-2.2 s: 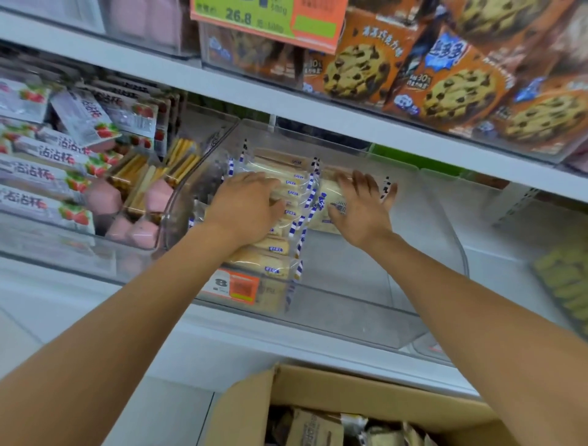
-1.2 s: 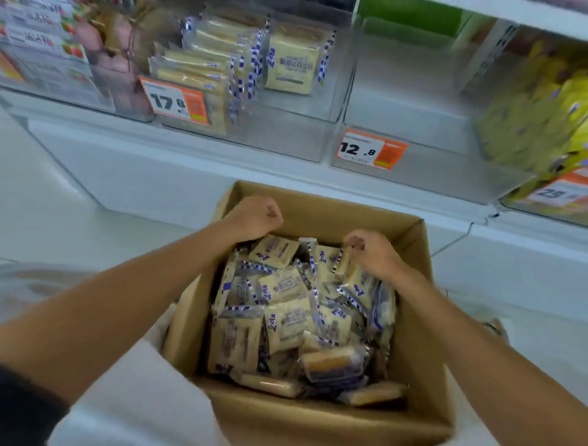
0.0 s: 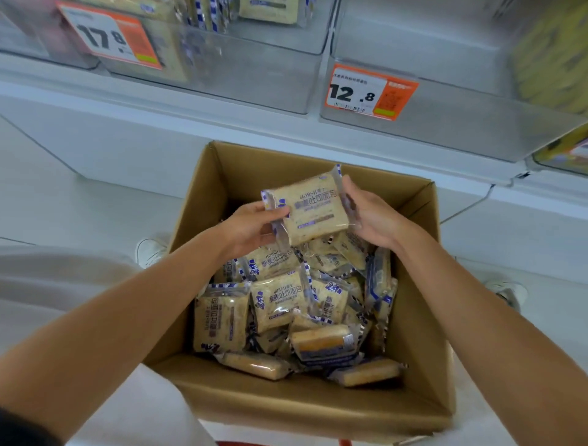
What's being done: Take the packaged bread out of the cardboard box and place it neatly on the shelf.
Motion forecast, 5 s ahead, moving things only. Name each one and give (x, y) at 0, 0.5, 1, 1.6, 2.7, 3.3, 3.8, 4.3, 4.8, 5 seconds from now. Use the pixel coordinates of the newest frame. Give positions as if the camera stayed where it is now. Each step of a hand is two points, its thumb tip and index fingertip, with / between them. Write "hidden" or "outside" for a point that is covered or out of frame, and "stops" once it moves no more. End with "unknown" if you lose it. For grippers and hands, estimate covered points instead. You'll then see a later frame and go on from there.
wrapped toast bread packet: (311, 208) (262, 212) (251, 201) (241, 142) outside outside outside stops
wrapped toast bread packet: (333, 250) (313, 238) (315, 227) (246, 137) (274, 13) (268, 6) (270, 1) stops
wrapped toast bread packet: hidden hidden hidden (326, 229) (326, 229) (326, 229) (326, 229) (321, 232) (323, 256) (325, 255)
left hand: (290, 211)/(290, 213) (249, 200)/(252, 195) (236, 192)/(243, 188) (231, 141)/(240, 139) outside outside outside (255, 204)/(256, 202) (258, 201)/(266, 197) (264, 202)/(268, 198)
right hand: (339, 186)/(324, 195) (316, 246)/(320, 224) (316, 225)/(318, 211) (251, 134)/(284, 132) (269, 28)/outside (237, 4)/outside (267, 23)/(259, 11) (340, 227)/(332, 227) (330, 249)/(322, 226) (327, 252)/(318, 224)

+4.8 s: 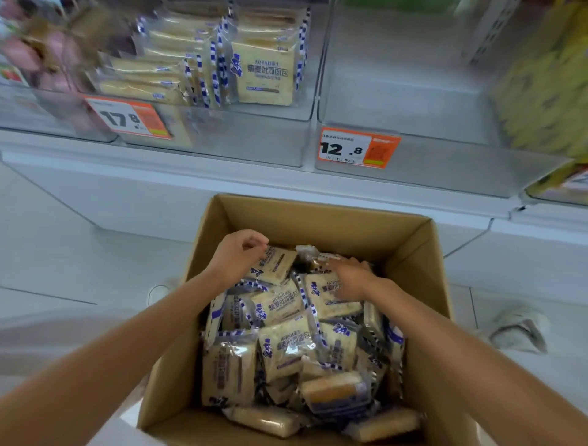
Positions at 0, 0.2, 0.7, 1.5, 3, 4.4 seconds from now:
wrapped toast bread packet: (331, 294) (332, 294) (299, 248) (233, 218) (248, 62) (253, 53)
wrapped toast bread packet: (288, 345) (288, 345) (288, 345) (281, 245) (237, 78) (248, 85)
left hand: (262, 248)/(269, 244) (268, 249)/(271, 244) (293, 243)/(287, 242) (217, 211)/(221, 207) (227, 79)/(228, 44) (247, 259)/(257, 248)
right hand: (336, 289)/(327, 265) (333, 292)/(323, 264) (322, 255)/(325, 227) (296, 239)/(294, 223) (245, 101)/(247, 36) (284, 294)/(278, 280)

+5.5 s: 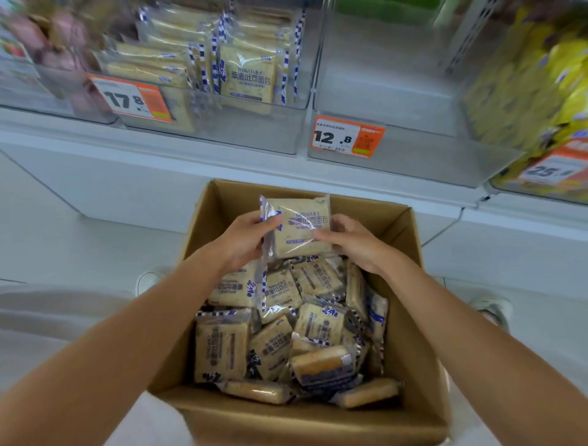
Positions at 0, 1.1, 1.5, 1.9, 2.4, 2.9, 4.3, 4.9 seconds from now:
wrapped toast bread packet: (298, 226) (275, 180) (228, 15) (253, 75) (242, 72) (243, 66) (240, 60) (240, 60)
wrapped toast bread packet: (317, 276) (289, 207) (232, 34) (253, 97) (244, 94) (244, 93) (236, 88) (236, 88)
wrapped toast bread packet: (234, 285) (234, 285) (234, 285) (234, 285) (234, 285) (234, 285) (278, 220) (215, 213)
left hand: (282, 219)/(287, 223) (281, 188)/(267, 174) (220, 42)/(201, 15) (228, 73)/(246, 48) (211, 76)/(229, 44) (214, 62)/(218, 37) (275, 251)/(273, 231) (200, 206)/(200, 203)
right hand: (311, 235)/(317, 225) (287, 184)/(281, 153) (238, 45)/outside (254, 101)/(268, 70) (239, 101)/(245, 41) (234, 81)/(247, 25) (289, 235)/(317, 192) (270, 263)/(270, 247)

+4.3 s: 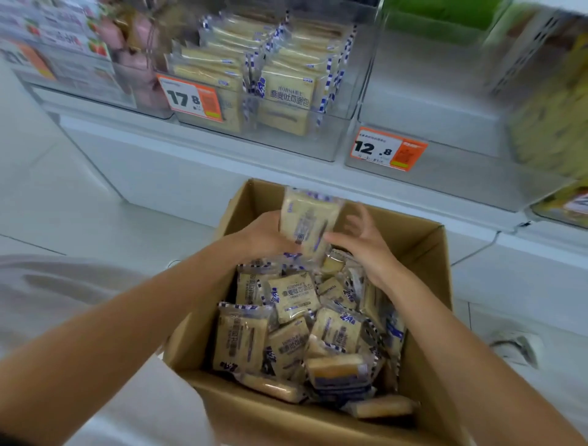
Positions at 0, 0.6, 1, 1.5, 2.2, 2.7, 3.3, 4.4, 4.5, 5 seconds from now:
wrapped toast bread packet: (308, 223) (249, 211) (247, 206) (281, 124) (307, 75) (287, 93) (288, 85) stops
wrapped toast bread packet: (294, 296) (294, 296) (291, 262) (275, 152) (305, 89) (283, 119) stops
wrapped toast bread packet: (338, 291) (338, 291) (338, 291) (338, 291) (338, 291) (338, 291) (338, 291) (322, 239) (324, 247) (284, 250)
left hand: (304, 253)/(304, 233) (239, 202)/(238, 199) (239, 197)/(238, 195) (277, 112)/(254, 136) (286, 77)/(289, 20) (265, 79)/(278, 68) (288, 204)/(287, 215) (315, 250)/(318, 244) (315, 247)/(315, 239) (280, 244)/(279, 243)
right hand: (320, 238)/(350, 201) (296, 264)/(296, 249) (300, 268)/(300, 261) (282, 140)/(294, 73) (309, 97)/(313, 52) (278, 91)/(285, 74) (333, 240)/(325, 236) (335, 252)/(347, 224) (339, 257)/(340, 234) (350, 326)/(346, 312)

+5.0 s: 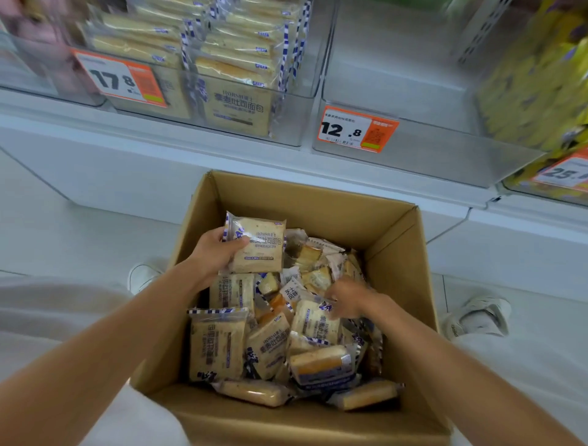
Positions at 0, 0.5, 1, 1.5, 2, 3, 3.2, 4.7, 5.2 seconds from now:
wrapped toast bread packet: (256, 244) (278, 221) (265, 171) (301, 90) (331, 27) hidden hidden (313, 55) (313, 55)
wrapped toast bread packet: (316, 321) (295, 238) (257, 197) (255, 52) outside hidden hidden (298, 52) (298, 52)
wrapped toast bread packet: (352, 285) (352, 285) (352, 285) (352, 285) hidden hidden hidden (348, 278) (307, 278)
left hand: (250, 240)/(249, 238) (291, 229)/(285, 217) (264, 195)/(267, 175) outside/(230, 2) (254, 31)/(263, 8) (250, 31)/(258, 4) (252, 34)/outside (253, 239)/(260, 240) (266, 255)/(270, 254)
right hand: (330, 316)/(326, 301) (288, 212)/(283, 178) (271, 188)/(267, 144) (277, 50)/(298, 56) outside/(344, 1) outside outside (349, 276)/(352, 267) (318, 280)/(337, 279)

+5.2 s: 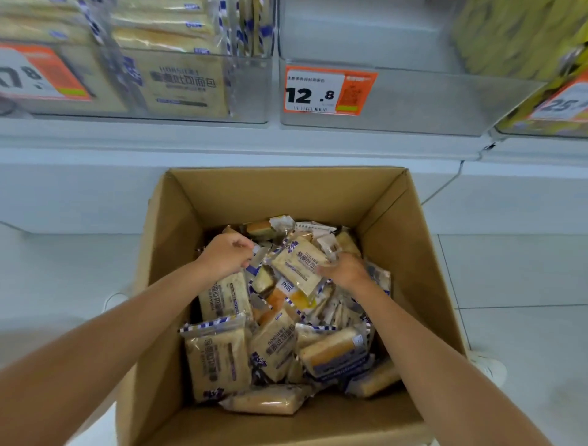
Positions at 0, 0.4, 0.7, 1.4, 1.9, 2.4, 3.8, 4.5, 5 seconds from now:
wrapped toast bread packet: (301, 265) (295, 271) (298, 303) (256, 292) (222, 260) (202, 278) outside outside outside
wrapped toast bread packet: (334, 353) (334, 353) (334, 353) (324, 251) (300, 238) (269, 249) (254, 0) (252, 13) (260, 34)
left hand: (252, 252)/(256, 250) (255, 251)/(245, 235) (303, 273)/(280, 264) (271, 234)/(272, 230) (260, 240)/(263, 221) (252, 254)/(263, 242) (169, 8)/outside stops
right hand: (314, 267)/(333, 261) (308, 280)/(314, 265) (317, 286)/(325, 228) (325, 209)/(328, 229) (303, 234)/(320, 190) (257, 244)/(264, 185) outside outside outside

